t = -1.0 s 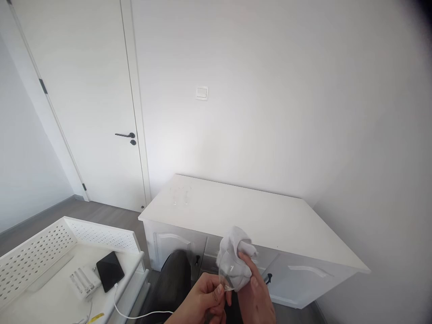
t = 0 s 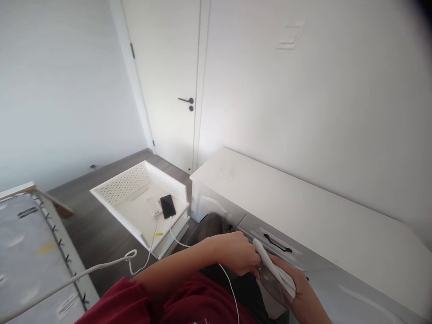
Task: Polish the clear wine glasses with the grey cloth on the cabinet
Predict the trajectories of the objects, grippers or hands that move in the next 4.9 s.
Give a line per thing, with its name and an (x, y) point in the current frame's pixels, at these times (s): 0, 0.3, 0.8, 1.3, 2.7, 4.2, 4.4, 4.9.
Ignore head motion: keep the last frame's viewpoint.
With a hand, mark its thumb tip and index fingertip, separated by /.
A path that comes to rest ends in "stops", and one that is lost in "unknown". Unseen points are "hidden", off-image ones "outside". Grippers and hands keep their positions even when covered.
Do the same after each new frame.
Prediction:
grey cloth: (275, 274) (281, 283) (282, 275) (283, 269) (281, 255) hidden (261, 278) (277, 268)
clear wine glass: (269, 282) (296, 280) (298, 282) (299, 283) (296, 282) (306, 256) (297, 268) (303, 280)
left hand: (255, 276)/(248, 270) (249, 265)/(250, 261) unknown
right hand: (269, 276)/(261, 257) (307, 291)/(280, 263) unknown

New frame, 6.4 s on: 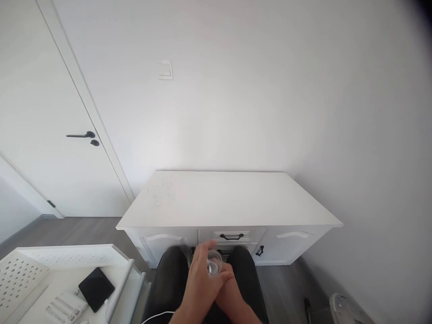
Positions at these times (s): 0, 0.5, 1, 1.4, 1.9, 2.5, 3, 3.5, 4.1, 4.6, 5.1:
grey cloth: hidden hidden hidden (249, 298) (242, 287) (232, 259) hidden hidden (228, 272) (229, 278) (222, 272)
clear wine glass: (214, 265) (231, 210) (238, 186) stops
clear wine glass: hidden hidden (166, 190) (167, 190) (183, 207) (200, 263) (192, 261) (196, 277) (212, 277) (216, 286) (213, 282)
left hand: (222, 268)/(213, 244) (198, 251)/(195, 250) (173, 209)/(172, 211) (167, 192)/(167, 195) (177, 204)/(180, 202) (212, 266)/(202, 254) (205, 265)/(199, 251) (214, 283)/(204, 268) (201, 278)/(211, 266) (204, 289)/(209, 285) (196, 282)/(204, 288)

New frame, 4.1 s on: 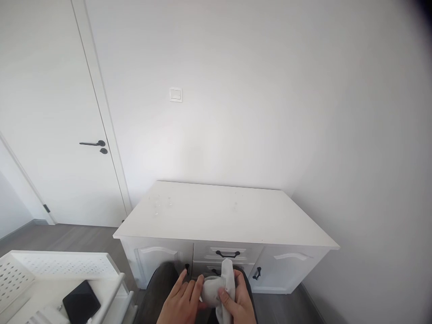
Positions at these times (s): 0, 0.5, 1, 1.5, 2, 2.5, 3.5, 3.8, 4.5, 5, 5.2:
grey cloth: (223, 287) (223, 293) (217, 286) (219, 320) (212, 307) (224, 303) (217, 286) (227, 295) (213, 284) (207, 277) (208, 269)
clear wine glass: (207, 290) (210, 300) (207, 294) (208, 319) (209, 318) (210, 316) (213, 313) (220, 305) (209, 279) (215, 271) (213, 257)
left hand: (195, 293)/(205, 280) (197, 306)/(202, 303) (189, 296)/(198, 304) (198, 314)/outside outside outside outside (214, 303)/outside (200, 294)/outside (212, 288)/(207, 300) (210, 274)/(211, 285)
right hand: (223, 281)/(224, 271) (225, 287)/(225, 274) (233, 280)/(223, 279) outside/(205, 309) outside/(224, 316) (214, 312)/(214, 308) (208, 284)/(205, 300) (232, 266)/(218, 266) (226, 300)/(213, 266) (204, 278)/(208, 267) (205, 267)/(205, 263)

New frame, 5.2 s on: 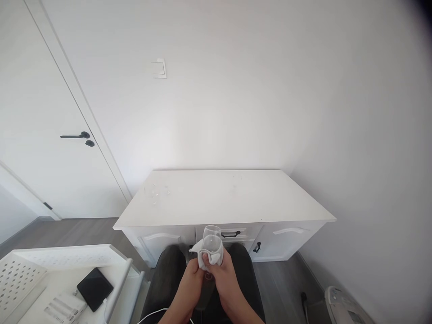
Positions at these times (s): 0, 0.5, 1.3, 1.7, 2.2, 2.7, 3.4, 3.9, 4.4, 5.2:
grey cloth: (208, 253) (199, 285) (209, 268) (218, 255) (228, 236) (248, 199) (247, 200) (243, 201) (240, 203) (206, 175)
clear wine glass: (212, 243) (196, 256) (200, 268) (196, 266) (232, 226) (253, 187) (249, 182) stops
clear wine glass: hidden hidden hidden hidden hidden (153, 194) (153, 194) (153, 194) (154, 191) (194, 165)
left hand: (211, 258)/(212, 267) (203, 248)/(200, 240) (204, 267)/(195, 248) (199, 261)/(188, 248) (211, 268)/(204, 248) (197, 276)/(193, 270) (180, 254)/(178, 259) (141, 199)/(149, 201) (149, 195)/(157, 196) (196, 168)/(196, 169)
right hand: (204, 252)/(205, 247) (201, 268)/(194, 273) (212, 250)/(199, 258) (217, 252)/(211, 243) (225, 225)/(224, 231) (245, 190)/(247, 194) (246, 201)/(245, 200) (244, 203)/(242, 202) (241, 205)/(239, 204) (208, 174)/(208, 173)

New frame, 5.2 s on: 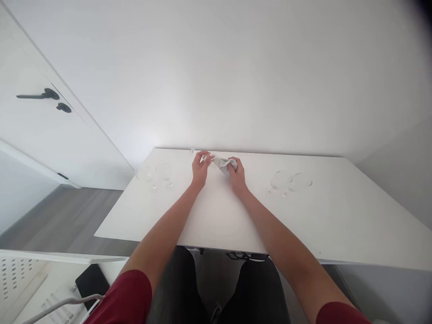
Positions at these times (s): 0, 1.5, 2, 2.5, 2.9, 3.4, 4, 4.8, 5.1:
grey cloth: (225, 164) (227, 164) (228, 164) (228, 166) (227, 167) (222, 164) (240, 159) (227, 166) (230, 165)
clear wine glass: (207, 158) (215, 160) (218, 161) (220, 162) (218, 163) (217, 163) (212, 158) (220, 166) (221, 166)
left hand: (210, 155)/(209, 154) (222, 162)/(221, 154) (221, 162)/(222, 153) (222, 164)/(225, 154) (222, 163)/(223, 159) (217, 158)/(221, 156) (216, 158)/(214, 151) (222, 161)/(219, 161) (224, 164)/(220, 162)
right hand: (228, 162)/(228, 161) (229, 161)/(228, 156) (230, 160)/(229, 157) (230, 161)/(229, 160) (226, 161)/(226, 162) (222, 170)/(225, 154) (242, 157)/(241, 152) (224, 168)/(223, 159) (228, 163)/(226, 158)

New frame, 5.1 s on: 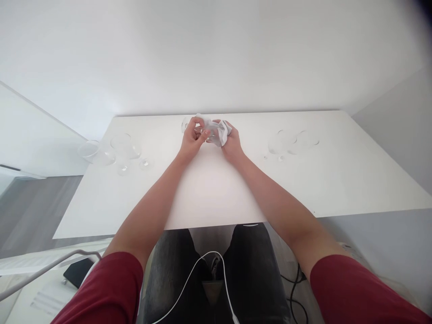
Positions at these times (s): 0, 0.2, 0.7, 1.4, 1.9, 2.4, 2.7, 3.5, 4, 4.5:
grey cloth: (218, 131) (222, 133) (225, 132) (231, 127) (223, 134) (225, 129) (226, 123) (216, 133) (215, 136) (214, 137)
clear wine glass: (205, 131) (209, 133) (211, 132) (218, 143) (218, 141) (219, 137) (212, 120) (218, 126) (221, 125) (217, 124)
left hand: (210, 131)/(205, 128) (214, 135)/(209, 126) (204, 125)/(201, 122) (216, 144)/(217, 148) (214, 152)/(222, 149) (225, 150)/(223, 149) (219, 137)/(215, 142) (223, 153)/(209, 151) (221, 150)/(214, 153) (219, 146)/(221, 143)
right hand: (214, 129)/(212, 123) (218, 126)/(218, 127) (223, 124)/(222, 127) (237, 119)/(236, 122) (227, 128)/(226, 130) (231, 121)/(228, 125) (239, 118)/(218, 114) (215, 128)/(214, 124) (207, 131)/(220, 116) (210, 128)/(214, 130)

